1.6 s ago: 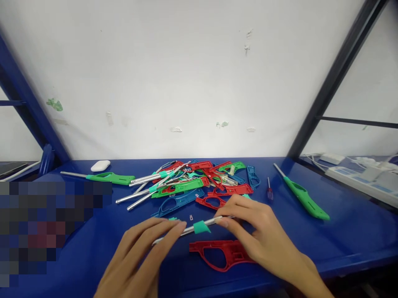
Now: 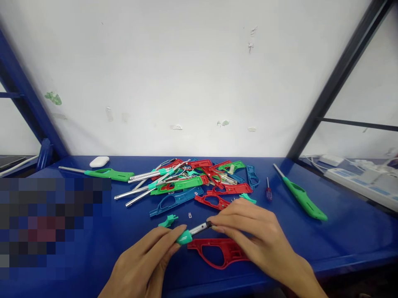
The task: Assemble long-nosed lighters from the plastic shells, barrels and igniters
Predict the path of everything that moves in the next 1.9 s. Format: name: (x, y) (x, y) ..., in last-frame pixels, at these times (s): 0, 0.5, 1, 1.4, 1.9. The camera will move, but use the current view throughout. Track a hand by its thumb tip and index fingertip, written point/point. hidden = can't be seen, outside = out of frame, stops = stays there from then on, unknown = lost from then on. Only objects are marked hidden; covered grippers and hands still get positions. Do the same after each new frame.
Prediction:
left hand: (173, 250)/(182, 229) (180, 253)/(184, 230) (176, 253)/(183, 228) (179, 247)/(188, 227) (175, 248)/(183, 230)
right hand: (218, 225)/(208, 223) (222, 226)/(206, 225) (218, 227)/(207, 221) (218, 226)/(208, 226) (222, 226)/(215, 228)

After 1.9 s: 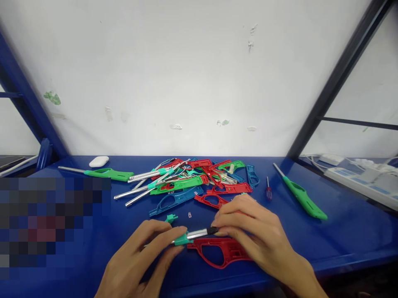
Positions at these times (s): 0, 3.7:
right hand: (221, 226)/(214, 228) (217, 234)/(208, 229)

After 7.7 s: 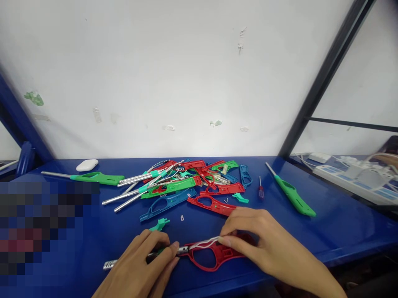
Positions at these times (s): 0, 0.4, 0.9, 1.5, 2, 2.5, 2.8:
right hand: (217, 240)/(219, 245) (216, 241)/(218, 247) (215, 239)/(213, 247) (215, 242)/(214, 250) (216, 242)/(215, 252) (216, 242)/(215, 252) (216, 243)/(210, 240)

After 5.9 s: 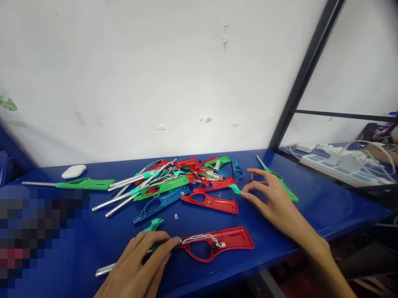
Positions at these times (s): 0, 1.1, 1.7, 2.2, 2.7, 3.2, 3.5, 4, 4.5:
teal plastic trigger: (236, 190) (206, 226) (206, 227) (206, 227) (206, 226) (194, 239) (182, 234) (179, 238) (180, 239)
right hand: (244, 192)/(243, 194) (219, 230)/(217, 237) (219, 229)/(217, 236) (219, 231)/(217, 238) (219, 227)/(217, 235) (205, 243)/(206, 248) (211, 239)/(208, 238) (215, 246)/(213, 244) (215, 240)/(211, 245)

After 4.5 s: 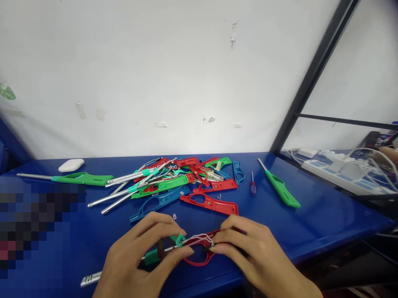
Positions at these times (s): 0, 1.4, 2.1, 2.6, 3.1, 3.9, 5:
metal barrel with teal collar and wires: (154, 256) (157, 264) (158, 264) (165, 261) (160, 261) (156, 263) (149, 251)
red lighter shell half: (211, 248) (213, 262) (213, 256) (216, 255) (213, 253) (213, 248) (210, 245)
teal plastic trigger: (179, 241) (198, 244) (198, 242) (202, 246) (200, 249) (204, 253) (198, 246)
left hand: (189, 241)/(182, 238) (189, 237)/(198, 231) (186, 237)/(191, 236) (192, 246)/(196, 251) (187, 244)/(196, 248) (186, 243)/(195, 256) (183, 235)/(197, 243)
right hand: (215, 244)/(211, 248) (218, 243)/(214, 248) (219, 234)/(216, 240) (219, 232)/(218, 242) (214, 241)/(213, 248) (215, 245)/(215, 251) (211, 246)/(208, 249)

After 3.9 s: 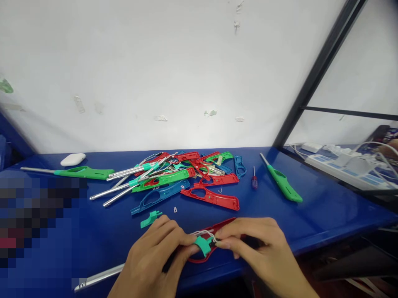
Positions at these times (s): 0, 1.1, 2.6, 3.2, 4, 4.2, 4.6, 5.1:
metal barrel with teal collar and wires: (155, 255) (148, 243) (151, 243) (153, 244) (152, 250) (152, 250) (148, 249) (149, 246)
teal plastic trigger: (203, 245) (198, 239) stops
left hand: (185, 235)/(194, 248) (182, 228)/(197, 235) (167, 251)/(195, 233) (157, 242)/(169, 242) (142, 221)/(151, 209) unknown
right hand: (215, 237)/(214, 244) (210, 238)/(208, 241) (211, 244)/(208, 249) (211, 241)/(208, 249) (227, 216)/(223, 230) (230, 211)/(224, 207) (228, 207)/(218, 203) (228, 203)/(220, 199)

